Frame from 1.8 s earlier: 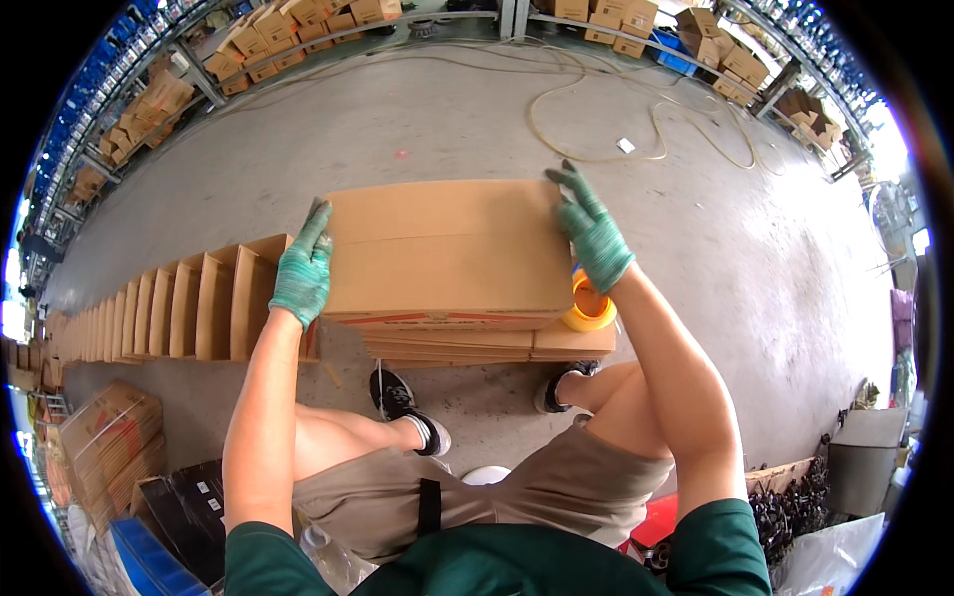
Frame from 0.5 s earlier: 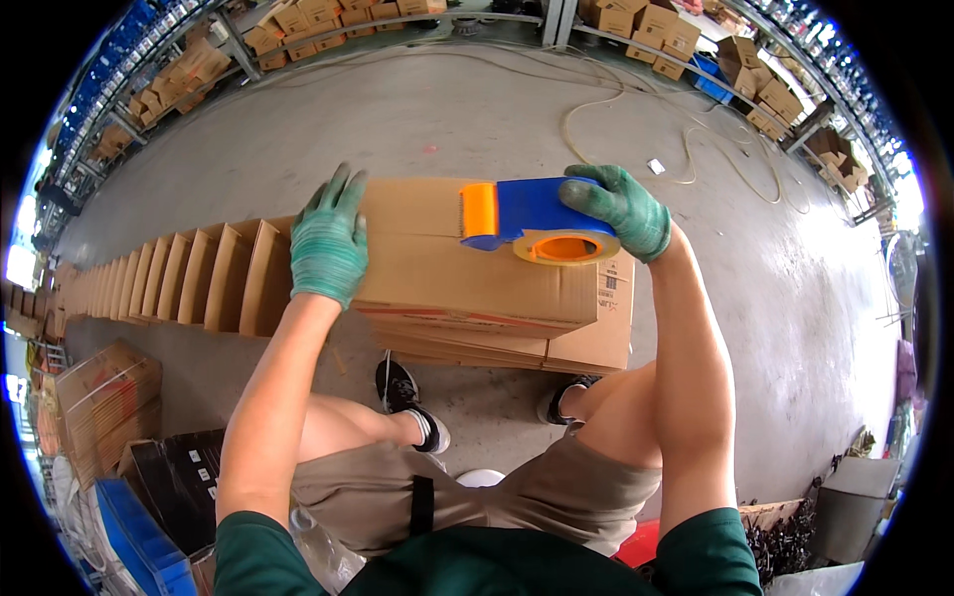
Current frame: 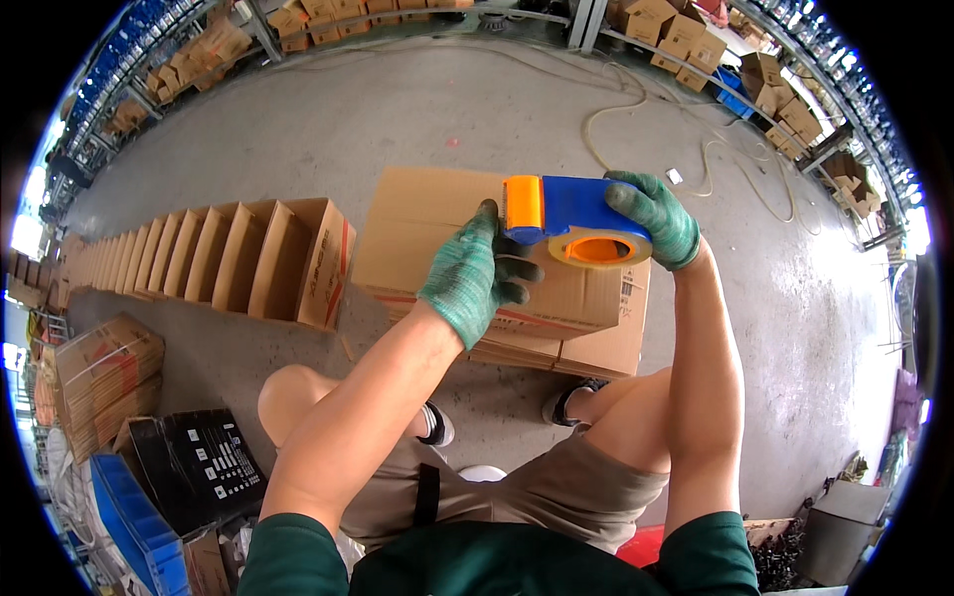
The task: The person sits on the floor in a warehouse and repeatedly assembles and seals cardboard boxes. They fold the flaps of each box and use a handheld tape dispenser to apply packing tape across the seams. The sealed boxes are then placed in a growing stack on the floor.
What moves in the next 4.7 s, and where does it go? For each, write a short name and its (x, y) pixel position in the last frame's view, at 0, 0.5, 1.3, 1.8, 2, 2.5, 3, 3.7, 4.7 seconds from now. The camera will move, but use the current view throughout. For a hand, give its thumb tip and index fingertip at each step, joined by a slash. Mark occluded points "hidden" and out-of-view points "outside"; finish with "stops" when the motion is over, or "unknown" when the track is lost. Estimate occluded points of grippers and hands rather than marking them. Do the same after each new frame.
blue and orange tape dispenser: (575, 221) (542, 216) (537, 217) (710, 262) (685, 266) (681, 272) (674, 294) (586, 325) (586, 325)
brown cardboard box with red print: (484, 253) (484, 253) (494, 253) (505, 250) (510, 249) (509, 241) (505, 242) (492, 252) (340, 212)
left hand: (485, 206)/(517, 225) (323, 190)/(339, 192) (433, 258)/(424, 181) (425, 273)/(440, 204) (438, 266)/(440, 212) (628, 303)/(617, 277) (627, 300)/(600, 280) (415, 220)/(375, 213) (260, 299)/(266, 286)
right hand: (605, 188)/(597, 209) (577, 206)/(585, 209) (560, 205)/(571, 205) (708, 262)/(716, 248) (672, 275)/(666, 251) (661, 314)/(652, 268) (629, 330)/(625, 299) (613, 261)/(614, 261) (522, 164)/(499, 145)

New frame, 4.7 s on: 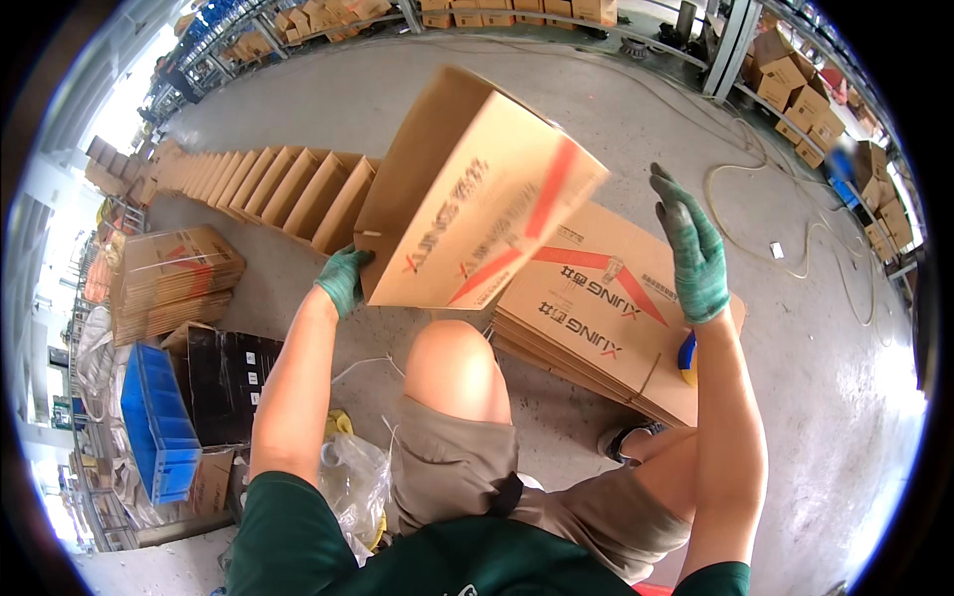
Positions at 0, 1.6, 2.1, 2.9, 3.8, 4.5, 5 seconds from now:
blue and orange tape dispenser: (689, 358) (683, 306) (676, 311) (699, 326) (732, 352) (705, 380) (705, 380)
brown cardboard box with red print: (474, 194) (453, 236) (446, 238) stops
brown cardboard box with red print: (611, 305) (611, 305) (611, 305) (611, 305) (591, 231) (595, 236) (631, 257)
left hand: (372, 251)/(381, 241) (517, 262)/(518, 274) (478, 246)/(463, 246) (513, 259)/(514, 254) (512, 190)/(512, 177) (493, 218)/(501, 201) (519, 245)/(522, 223)
right hand: (676, 208)/(657, 182) (660, 343)/(653, 324) (662, 334)/(658, 321) (682, 355)/(695, 313) (712, 351)/(714, 337) (747, 280)/(751, 231) (730, 290)/(717, 262)

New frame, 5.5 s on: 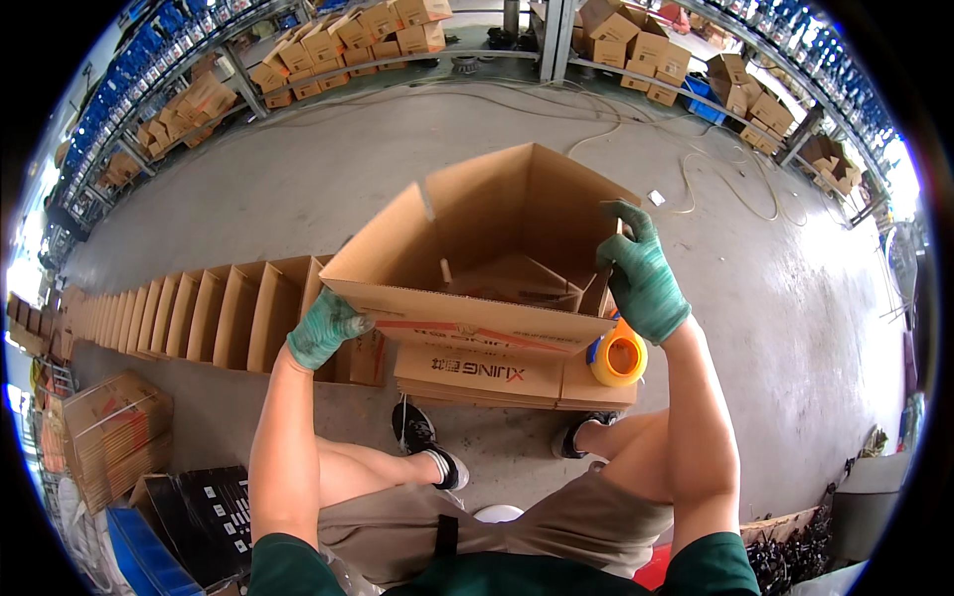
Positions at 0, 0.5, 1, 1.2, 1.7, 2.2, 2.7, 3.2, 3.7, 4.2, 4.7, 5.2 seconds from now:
blue and orange tape dispenser: (617, 353) (617, 353) (617, 353) (617, 353) (617, 353) (617, 353) (617, 353) (617, 353) (625, 335) (620, 227) (568, 261) (568, 260)
brown cardboard box with red print: (480, 253) (513, 257) (521, 262) (521, 264) (530, 271) (526, 290) (502, 291) (495, 291) (505, 294) (502, 293) (488, 297) (488, 297)
left hand: (375, 324)/(364, 255) (389, 316)/(395, 245) (395, 299)/(413, 272) (409, 289)/(410, 286) (424, 269)/(400, 212) (397, 275)/(369, 216) (396, 262)/(400, 243) (394, 257)/(400, 231) (398, 255)/(405, 228) (392, 257)/(403, 231) (418, 246)/(422, 245) (494, 242)/(514, 260)
right hand: (617, 274)/(592, 252) (587, 286)/(568, 281) (605, 274)/(584, 272) (611, 269)/(593, 266) (613, 230)/(612, 210) (612, 231)/(599, 222) (595, 258)/(587, 241) (575, 257)/(578, 227) (597, 351)/(602, 332) (657, 214)/(636, 195) (593, 235)/(590, 249) (598, 230)/(602, 250)

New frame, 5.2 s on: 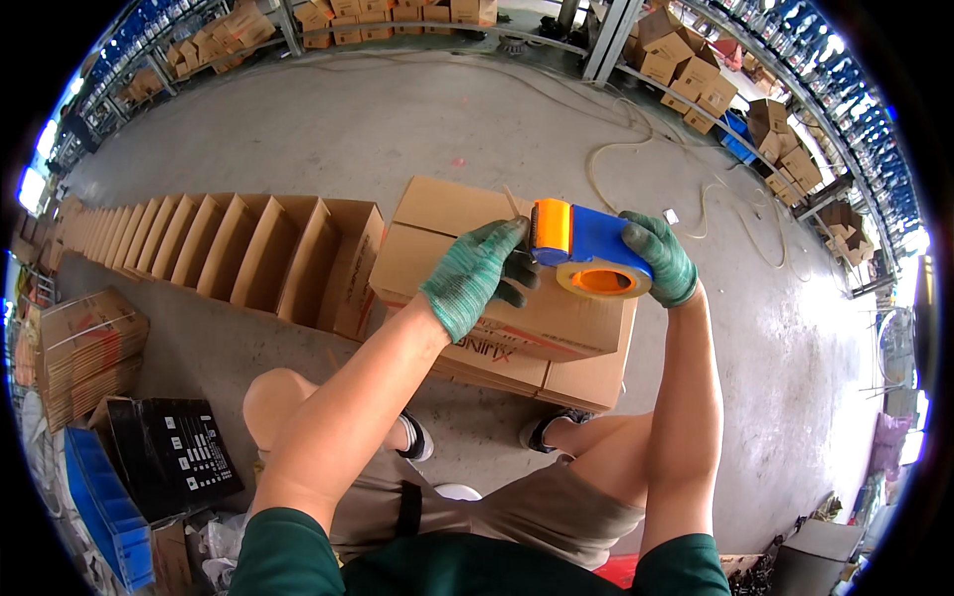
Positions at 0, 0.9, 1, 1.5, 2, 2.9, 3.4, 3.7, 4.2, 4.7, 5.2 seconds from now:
blue and orange tape dispenser: (592, 249) (596, 251) (590, 250) (592, 248) (579, 247) (558, 249) (711, 313) (654, 312) (619, 359) (613, 314) (600, 340)
brown cardboard box with red print: (499, 268) (499, 268) (499, 268) (499, 268) (499, 268) (504, 270) (536, 266) (557, 266) (529, 259) (543, 263) (494, 272)
left hand: (516, 216)/(531, 240) (260, 308)/(247, 288) (228, 344)/(212, 308) (514, 212)/(524, 253) (383, 188)/(391, 198) (454, 264)/(458, 190) (444, 284)/(467, 219) (482, 289)/(492, 235) (620, 329)/(604, 307) (532, 256)/(544, 213) (382, 195)/(385, 204)
right hand: (622, 229)/(619, 249) (629, 229)/(621, 249) (624, 228)/(618, 249) (624, 227)/(616, 246) (601, 240)/(599, 244) (575, 241)/(584, 242) (718, 309)/(724, 302) (656, 317)/(649, 289) (626, 367)/(621, 344) (594, 331)/(587, 321) (605, 303)/(600, 281)

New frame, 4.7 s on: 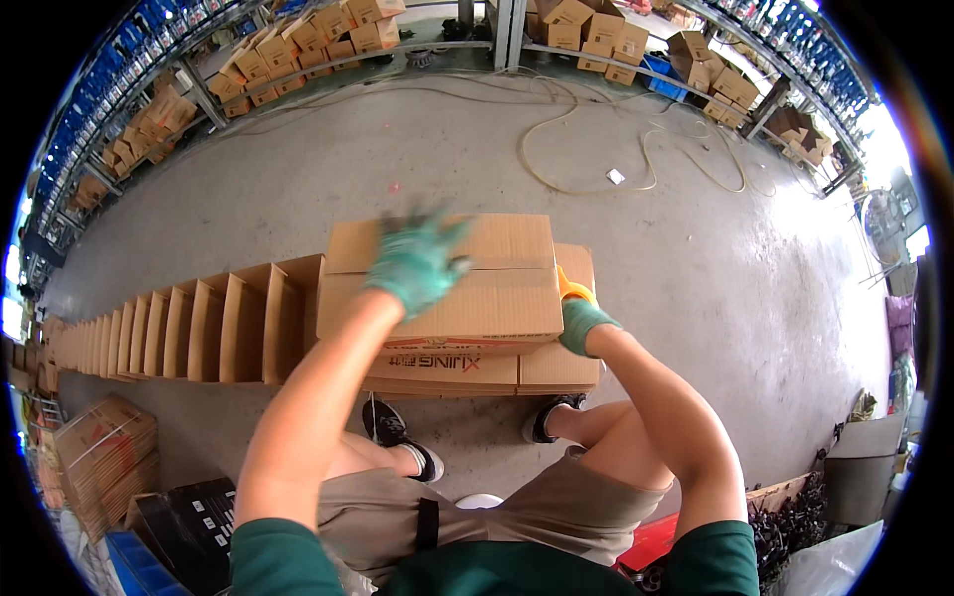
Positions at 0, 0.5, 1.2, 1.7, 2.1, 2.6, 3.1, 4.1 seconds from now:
blue and orange tape dispenser: (574, 292) (569, 321) (569, 321) (569, 321) (566, 312) (568, 300) (567, 296) (549, 334)
brown cardboard box with red print: (441, 279) (421, 289) (356, 130) (290, 217) stops
brown cardboard box with red print: (470, 364) (470, 364) (470, 364) (470, 364) (470, 364) (475, 313) (467, 309) (401, 270)
left hand: (464, 265)/(465, 221) (314, 252)/(324, 257) (283, 189)/(290, 195) (275, 254)/(275, 255) (267, 265)/(256, 252) (382, 301)/(376, 278) (370, 280)/(371, 271) (268, 286)/(270, 262)
right hand: (557, 314)/(549, 307) (547, 288)/(540, 267) (570, 229)/(570, 185) (555, 269)/(546, 233) (558, 304)/(555, 272) (540, 323)/(554, 322) (541, 313)/(549, 321) (527, 258)/(505, 220)

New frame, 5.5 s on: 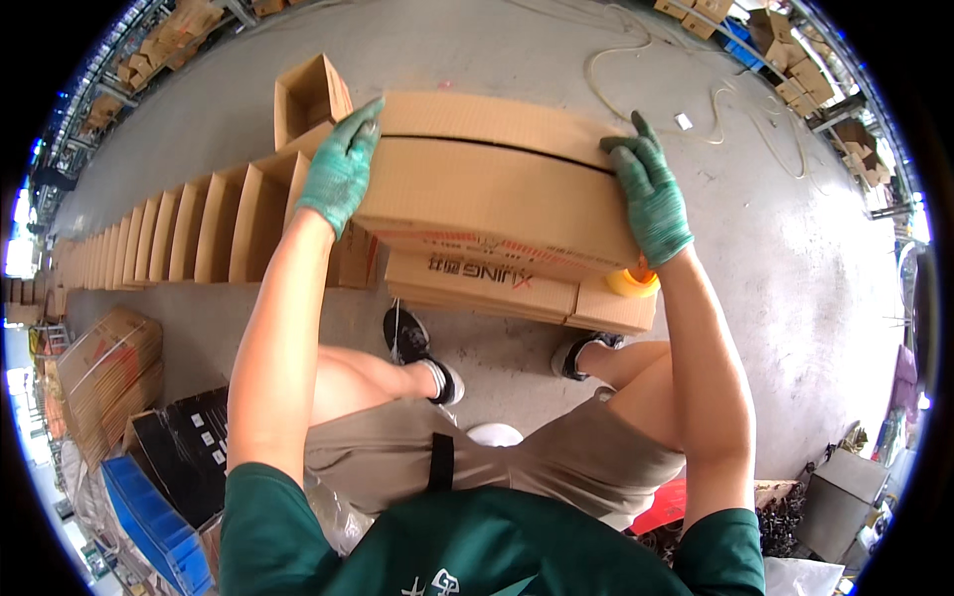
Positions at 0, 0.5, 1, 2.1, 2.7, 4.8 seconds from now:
blue and orange tape dispenser: (634, 279) (634, 279) (667, 191) (600, 136) (550, 142) hidden
left hand: (379, 124)/(386, 104) (381, 137)/(386, 117) (388, 140)/(391, 116) (513, 126)/(538, 155) (343, 150)/(358, 152) (662, 241)/(662, 210)
right hand: (618, 163)/(607, 148) (644, 194)/(642, 177) (671, 198)/(664, 178) (632, 130)/(630, 152) (574, 143)/(588, 151) (645, 246)/(639, 232)

